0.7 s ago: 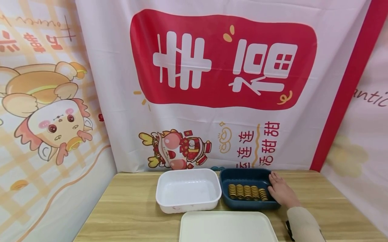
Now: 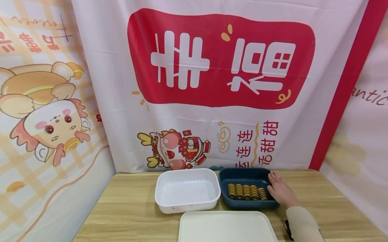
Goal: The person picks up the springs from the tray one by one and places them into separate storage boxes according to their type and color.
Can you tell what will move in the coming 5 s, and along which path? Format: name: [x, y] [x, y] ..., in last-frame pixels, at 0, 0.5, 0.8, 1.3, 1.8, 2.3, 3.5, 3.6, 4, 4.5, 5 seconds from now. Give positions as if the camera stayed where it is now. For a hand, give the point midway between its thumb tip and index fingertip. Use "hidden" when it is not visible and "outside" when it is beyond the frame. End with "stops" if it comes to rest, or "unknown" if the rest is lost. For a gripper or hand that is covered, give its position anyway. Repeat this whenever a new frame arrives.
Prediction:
short brown spring: hidden hidden [198, 238] [188, 213] [181, 200] [178, 195] hidden hidden hidden hidden hidden

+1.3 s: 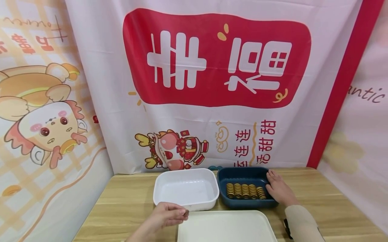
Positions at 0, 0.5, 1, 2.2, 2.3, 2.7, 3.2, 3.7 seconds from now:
short brown spring: [186, 213] [179, 201] [176, 196] hidden hidden hidden hidden hidden
left hand: [183, 210] [177, 199] [174, 195] [166, 197] [166, 196] [166, 195] [166, 197] [174, 194]

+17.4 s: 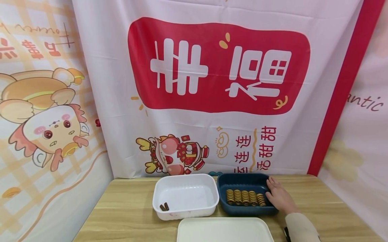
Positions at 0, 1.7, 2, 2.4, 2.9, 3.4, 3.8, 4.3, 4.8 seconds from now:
short brown spring: hidden hidden hidden hidden hidden [190, 238] [185, 228] [178, 215] [175, 205]

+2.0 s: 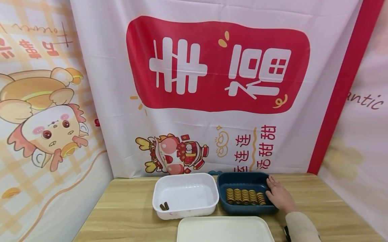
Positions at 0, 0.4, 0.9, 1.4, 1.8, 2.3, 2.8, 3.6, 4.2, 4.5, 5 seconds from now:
short brown spring: hidden hidden hidden [190, 237] [185, 227] [178, 214] [175, 205] [176, 200] [176, 199] [178, 201] [175, 204]

